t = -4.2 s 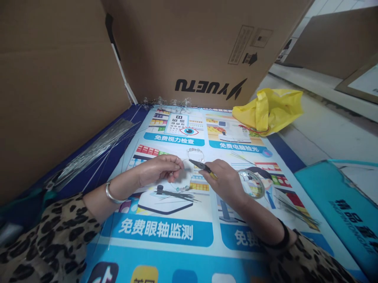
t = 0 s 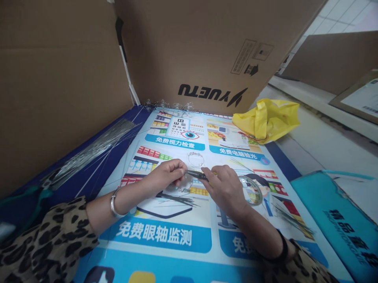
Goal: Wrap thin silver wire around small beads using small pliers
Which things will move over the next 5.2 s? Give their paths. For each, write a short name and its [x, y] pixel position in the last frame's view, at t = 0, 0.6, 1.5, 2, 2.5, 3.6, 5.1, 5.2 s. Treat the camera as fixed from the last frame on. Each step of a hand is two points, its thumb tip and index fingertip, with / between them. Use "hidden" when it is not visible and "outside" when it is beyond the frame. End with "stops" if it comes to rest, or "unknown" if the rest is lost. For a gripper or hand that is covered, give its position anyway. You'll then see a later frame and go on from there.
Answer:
small yellow-and-black pliers: [201, 176] [200, 177] [201, 175] [202, 175] [202, 175] [201, 175] [204, 173] [212, 170]

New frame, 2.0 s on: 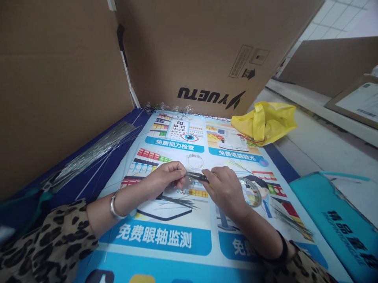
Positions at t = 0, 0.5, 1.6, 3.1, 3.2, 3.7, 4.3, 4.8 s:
small yellow-and-black pliers: [201, 177] [202, 176] [201, 177] [203, 175] [211, 171] [202, 177] stops

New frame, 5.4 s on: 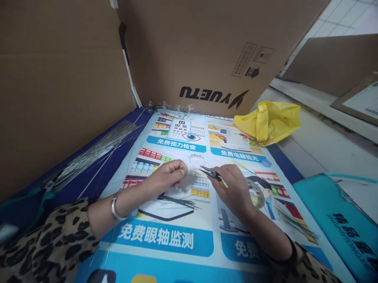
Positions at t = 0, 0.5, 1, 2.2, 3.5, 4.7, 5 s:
small yellow-and-black pliers: [214, 175] [204, 181] [204, 182] [206, 179] [209, 175] stops
beaded silver wire bracelet: [185, 181] [184, 189] [183, 190] [188, 186] [185, 177] [185, 180] [187, 184]
left hand: [187, 173]/[183, 176] [190, 177]/[187, 182] [191, 179]/[188, 184] [190, 177]/[187, 181] [185, 167]/[183, 170] [189, 175]/[186, 175] [190, 176]/[190, 177]

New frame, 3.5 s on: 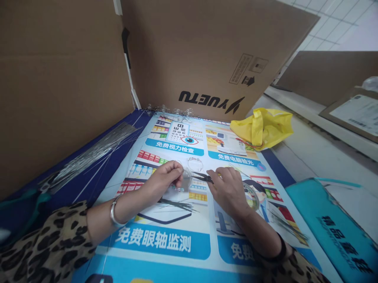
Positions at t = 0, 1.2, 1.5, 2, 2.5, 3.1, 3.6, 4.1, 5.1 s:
small yellow-and-black pliers: [207, 178] [204, 179] [204, 178] [206, 183] [203, 185] [209, 180] [205, 184] [204, 183] [200, 186]
beaded silver wire bracelet: [183, 180] [183, 183] [185, 187] [182, 174] [189, 192] [186, 194] [184, 186] [186, 194] [184, 198]
left hand: [184, 170]/[182, 173] [188, 178]/[185, 178] [189, 179]/[188, 179] [179, 161]/[177, 166] [186, 173]/[184, 179] [187, 175]/[186, 184] [184, 172]/[183, 178] [191, 179]/[186, 181] [192, 186]/[191, 191]
right hand: [210, 179]/[208, 173] [206, 182]/[205, 175] [206, 182]/[205, 174] [199, 185]/[201, 182] [197, 190]/[200, 184] [204, 184]/[206, 182] [201, 188]/[203, 191] [200, 188]/[204, 194] [197, 190]/[199, 193]

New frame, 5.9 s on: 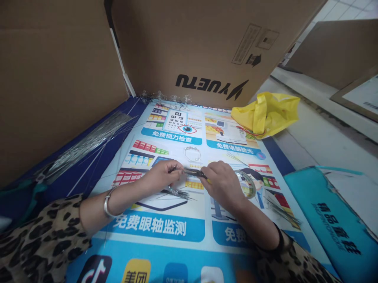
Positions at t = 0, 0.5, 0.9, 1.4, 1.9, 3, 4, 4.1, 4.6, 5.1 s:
right hand: [201, 176]/[203, 175] [204, 175]/[205, 178] [203, 176]/[205, 179] [198, 178]/[201, 180] [196, 178]/[201, 183] [206, 176]/[206, 178] [205, 178]/[207, 180] [207, 177]/[207, 181] [208, 180]/[207, 184] [206, 181]/[206, 185]

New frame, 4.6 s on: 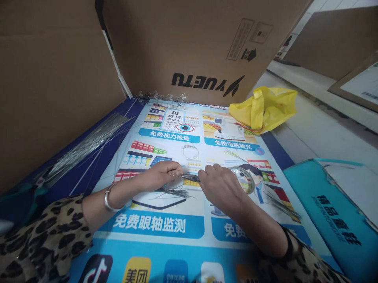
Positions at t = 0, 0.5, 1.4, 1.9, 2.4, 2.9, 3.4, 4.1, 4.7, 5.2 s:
small yellow-and-black pliers: [196, 178] [195, 178] [199, 178] [197, 184] [200, 183] [207, 181] [216, 178] [217, 164] [198, 174] [198, 171]
beaded silver wire bracelet: [175, 182] [175, 182] [171, 168] [170, 169] [170, 168] [172, 168] [176, 171] hidden hidden hidden
left hand: [181, 173]/[178, 180] [181, 173]/[177, 180] [173, 153]/[171, 161] [172, 150]/[172, 161] [172, 150]/[172, 159] [172, 153]/[171, 159] [172, 156]/[173, 152] [179, 172]/[177, 176] [181, 177]/[184, 177] [177, 178]/[183, 178]
right hand: [206, 178]/[205, 181] [204, 178]/[205, 182] [199, 182]/[203, 179] [208, 185]/[206, 188] [209, 181]/[209, 186] [218, 179]/[217, 186] [229, 177]/[229, 185] [214, 168]/[215, 170] [194, 179]/[194, 182] [193, 181]/[193, 181]

